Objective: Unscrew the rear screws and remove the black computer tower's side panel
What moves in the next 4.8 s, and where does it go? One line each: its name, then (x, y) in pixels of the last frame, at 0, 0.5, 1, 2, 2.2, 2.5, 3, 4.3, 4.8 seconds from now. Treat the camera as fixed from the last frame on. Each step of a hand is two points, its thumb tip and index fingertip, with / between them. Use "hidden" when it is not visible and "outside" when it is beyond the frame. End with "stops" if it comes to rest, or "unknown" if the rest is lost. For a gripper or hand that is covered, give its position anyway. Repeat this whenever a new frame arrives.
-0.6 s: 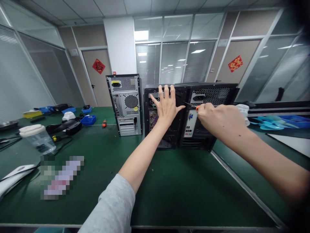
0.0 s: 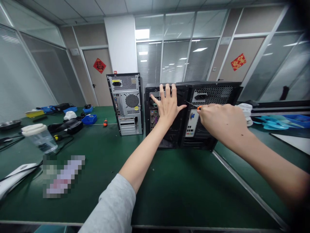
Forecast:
orange and black screwdriver: (200, 109) (200, 109) (201, 110) (174, 151) (173, 153) (170, 159) (169, 162) stops
small silver screw: (154, 170) (154, 170) (154, 170) (154, 170) (154, 170) (154, 170) (154, 170) (148, 155) (148, 156)
left hand: (185, 106)/(175, 84) (183, 107)/(176, 84) (172, 106)/(176, 86) (137, 159)/(133, 157) (135, 167)/(131, 162) (140, 170)/(138, 165) (152, 170)/(156, 169) (150, 157)/(145, 155) (149, 157)/(146, 155)
right hand: (207, 111)/(206, 117) (209, 113)/(206, 116) (203, 112)/(207, 116) (175, 154)/(176, 151) (173, 156)/(174, 153) (170, 161)/(170, 159) (169, 164)/(169, 161) stops

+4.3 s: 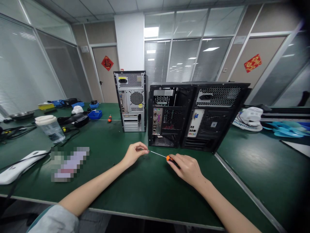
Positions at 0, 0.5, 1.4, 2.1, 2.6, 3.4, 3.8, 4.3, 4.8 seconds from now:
orange and black screwdriver: (169, 159) (168, 159) (168, 160) (177, 153) (179, 164) (182, 164) stops
small silver screw: (149, 151) (149, 152) (149, 152) (170, 134) (175, 143) (178, 142) (178, 143) hidden hidden
left hand: (150, 152)/(146, 150) (150, 153)/(146, 151) (151, 153)/(147, 151) (140, 129)/(140, 127) (165, 131)/(169, 128) (172, 137)/(184, 134) (172, 136)/(184, 134) (170, 134)/(184, 134) (170, 134)/(184, 134)
right hand: (169, 161)/(169, 158) (169, 161)/(169, 159) (169, 161)/(168, 158) (174, 154)/(177, 157) (176, 158)/(180, 162) (178, 157)/(182, 162) stops

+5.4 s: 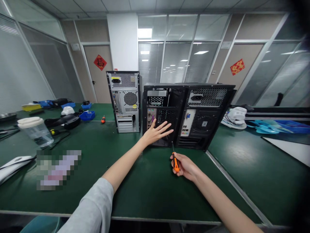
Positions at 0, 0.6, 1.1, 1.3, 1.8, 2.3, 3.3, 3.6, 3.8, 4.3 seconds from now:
right hand: (174, 153)/(171, 157) (171, 153)/(177, 158) (172, 153)/(176, 157) (173, 153)/(176, 157) (174, 153)/(175, 156) (175, 154)/(175, 155) (176, 156)/(173, 153) (176, 154)/(174, 154) (172, 153)/(177, 156) (172, 155)/(179, 157)

